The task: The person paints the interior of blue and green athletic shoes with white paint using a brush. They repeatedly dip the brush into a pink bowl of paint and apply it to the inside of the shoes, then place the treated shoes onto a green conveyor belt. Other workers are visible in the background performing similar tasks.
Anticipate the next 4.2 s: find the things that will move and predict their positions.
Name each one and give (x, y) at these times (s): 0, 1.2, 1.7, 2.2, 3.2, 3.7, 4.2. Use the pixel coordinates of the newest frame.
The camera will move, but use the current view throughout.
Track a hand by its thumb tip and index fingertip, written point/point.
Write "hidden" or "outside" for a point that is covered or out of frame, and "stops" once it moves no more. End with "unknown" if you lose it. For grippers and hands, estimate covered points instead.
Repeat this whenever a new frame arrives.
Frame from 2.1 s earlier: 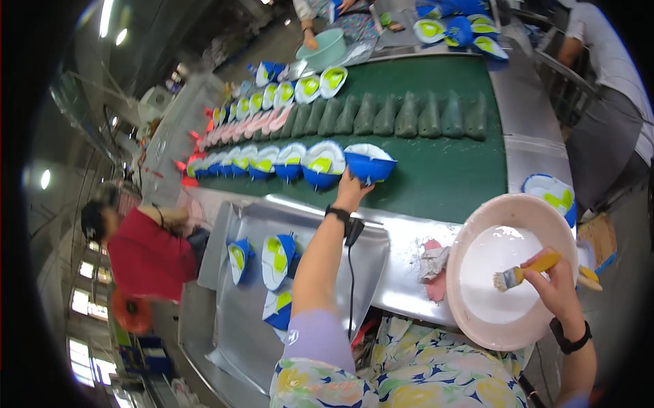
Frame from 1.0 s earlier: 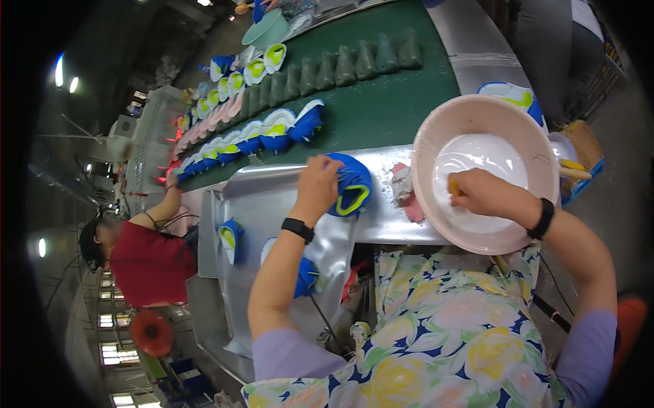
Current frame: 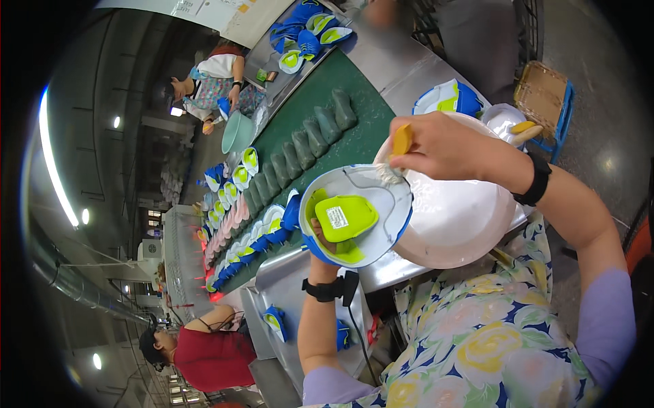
yellow-handled paint brush: (399, 151) (380, 204) (389, 180) (429, 179) (409, 214) (415, 185) (404, 221)
blue and green shoe upper: (356, 214) (397, 247) (387, 233) (302, 200) (286, 213) stops
blue and green shoe upper: hidden hidden hidden hidden (311, 326) (292, 310) (341, 269)
left hand: (323, 217)/(321, 195) (367, 222)/(389, 208) (346, 219)/(363, 203) (311, 210)/(302, 202) (299, 316)/(288, 312) (288, 299)/(281, 292) (348, 289)/(357, 268)
right hand: (396, 166)/(405, 149) (383, 221)/(378, 205) (395, 190)/(393, 175) (429, 178)/(435, 171) (409, 225)/(411, 214) (414, 194)/(416, 185) (411, 233)/(410, 223)

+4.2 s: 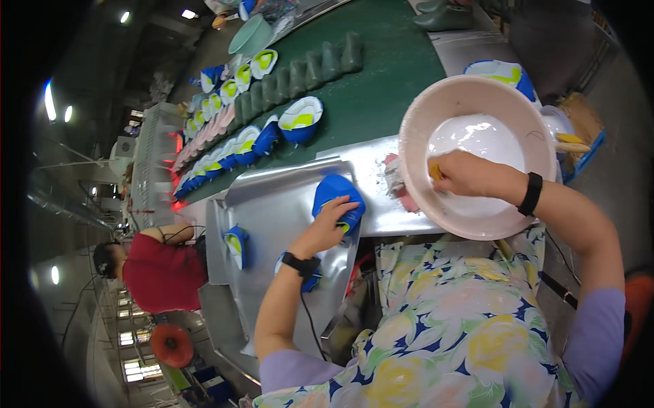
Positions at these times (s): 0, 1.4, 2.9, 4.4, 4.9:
yellow-handled paint brush: (434, 171) (472, 136) (483, 116) (463, 169) (439, 161)
blue and green shoe upper: (338, 202) hidden (416, 172) (302, 121) (302, 121)
blue and green shoe upper: (305, 275) (305, 275) (305, 275) (288, 268) (321, 208)
right hand: (438, 186)/(440, 176) (465, 133)/(465, 145) (477, 126)/(485, 115) (462, 173)/(467, 165) (436, 171)/(439, 166)

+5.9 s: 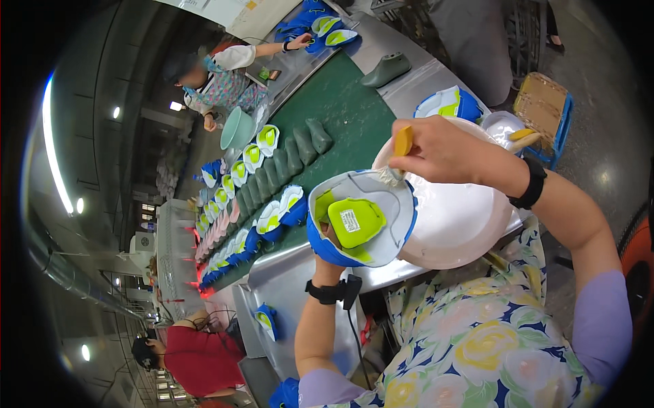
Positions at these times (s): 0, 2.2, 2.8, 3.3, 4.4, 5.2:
yellow-handled paint brush: (400, 151) (406, 167) (445, 181) (447, 165) (441, 166) (418, 174)
blue and green shoe upper: (361, 217) (344, 219) (282, 209) stops
blue and green shoe upper: (266, 321) (266, 321) (266, 321) (270, 319) (306, 250) (350, 197)
left hand: (327, 213)/(333, 195) (335, 209)/(340, 194) (296, 216)/(284, 209) (277, 330)/(276, 332) (303, 250)/(297, 229) (317, 217)/(322, 195)
right hand: (396, 166)/(406, 151) (400, 177)/(407, 166) (451, 173)/(453, 168) (439, 182)/(444, 177) (439, 175)/(439, 166) (408, 173)/(420, 179)

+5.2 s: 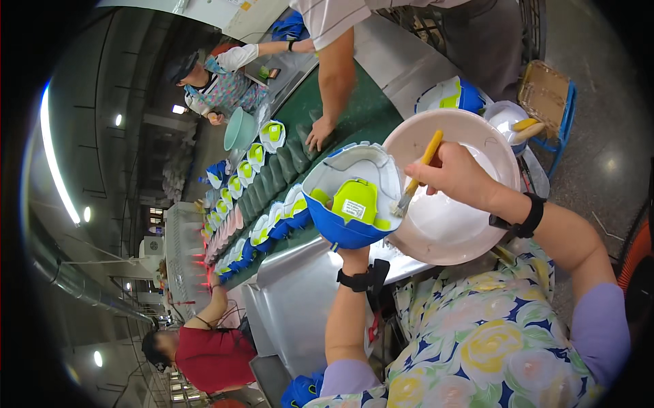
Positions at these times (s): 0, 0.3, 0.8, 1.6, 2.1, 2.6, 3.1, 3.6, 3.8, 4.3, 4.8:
yellow-handled paint brush: (419, 171) (428, 172) (386, 242) (400, 166) (403, 164) (465, 179) (443, 215) (473, 186) (467, 203) (456, 220) (452, 228)
blue and green shoe upper: (354, 196) (344, 200) (401, 259) (384, 232) (382, 225) (310, 195) (274, 229) stops
blue and green shoe upper: hidden hidden hidden hidden hidden hidden hidden hidden (306, 400) (314, 389) (295, 303)
left hand: (322, 217)/(326, 195) (317, 210)/(316, 191) (374, 227)/(393, 211) (356, 208)/(368, 195) (357, 206)/(363, 189) (314, 207)/(305, 199) (311, 228)/(298, 222) (296, 309)/(281, 300) (272, 379)/(262, 373) (331, 381)/(322, 373) (282, 312)/(273, 303)
right hand: (409, 171)/(421, 176) (419, 180)/(424, 173) (388, 243)/(379, 237) (400, 180)/(403, 166) (397, 176)/(401, 162) (464, 177)/(471, 173) (443, 225)/(447, 217) (474, 192)/(472, 184) (474, 197)/(470, 192) (460, 221)/(458, 214) (455, 231)/(454, 223)

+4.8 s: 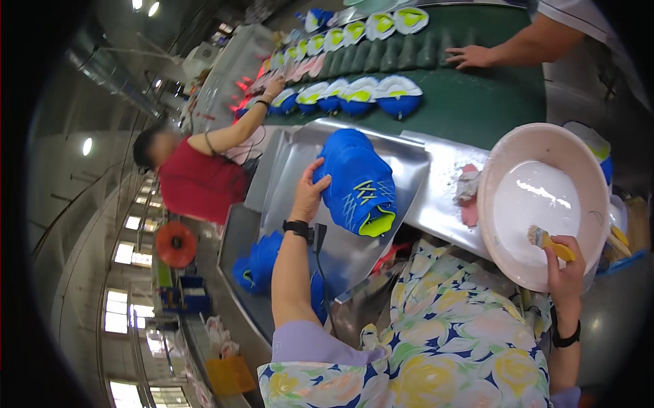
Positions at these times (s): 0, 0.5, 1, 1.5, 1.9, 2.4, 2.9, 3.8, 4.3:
yellow-handled paint brush: (552, 245) (551, 243) (563, 237) (569, 204) (538, 180) (549, 176) (550, 173) (590, 178) (602, 174)
blue and green shoe upper: (353, 178) (354, 183) (300, 162) (281, 147) (304, 181) (296, 183) (297, 171) (475, 171) (515, 164)
blue and green shoe upper: (368, 207) (379, 211) (353, 183) stops
blue and green shoe upper: hidden hidden (317, 145) (308, 133) (323, 184) (342, 174) (317, 171) (562, 214) (562, 214)
left hand: (330, 177)/(323, 160) (381, 222)/(393, 202) (285, 166)/(271, 154) (261, 154)/(252, 142) (287, 168)/(290, 156) (284, 169)/(284, 155) (288, 158)/(288, 142) (469, 125)/(482, 127) (487, 123)/(508, 125)
right hand: (551, 248)/(556, 242) (550, 250)/(557, 245) (566, 239)/(570, 235) (567, 204)/(570, 203) (534, 181)/(541, 182) (543, 178)/(550, 181) (546, 171)/(553, 175) (584, 189)/(589, 178) (598, 175)/(600, 181)

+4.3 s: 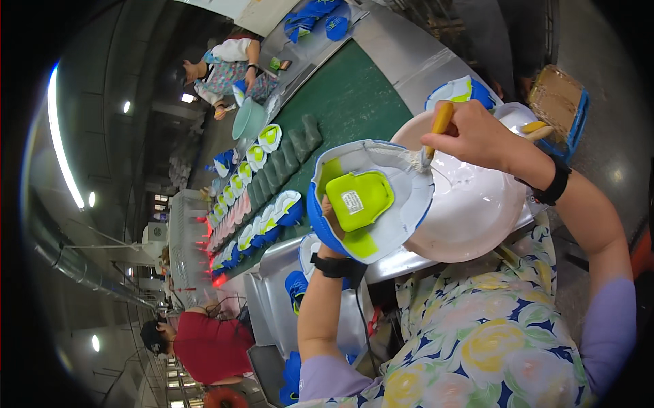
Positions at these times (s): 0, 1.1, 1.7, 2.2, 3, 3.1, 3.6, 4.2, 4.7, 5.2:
yellow-handled paint brush: (435, 133) (429, 176) (395, 223) (435, 162) (437, 144) (450, 146) (448, 156) (432, 159) (422, 139) (483, 149)
blue and green shoe upper: (371, 201) hidden hidden (405, 225) (402, 211) (396, 210) (384, 179) (399, 209) (407, 201) (327, 171)
right hand: (426, 143)/(444, 135) (421, 182)/(426, 181) (397, 230)/(392, 222) (436, 169)/(448, 164) (433, 158)/(438, 146) (448, 157)/(455, 145) (442, 154)/(455, 160) (435, 177)/(432, 160) (422, 150)/(430, 142) (482, 143)/(485, 141)

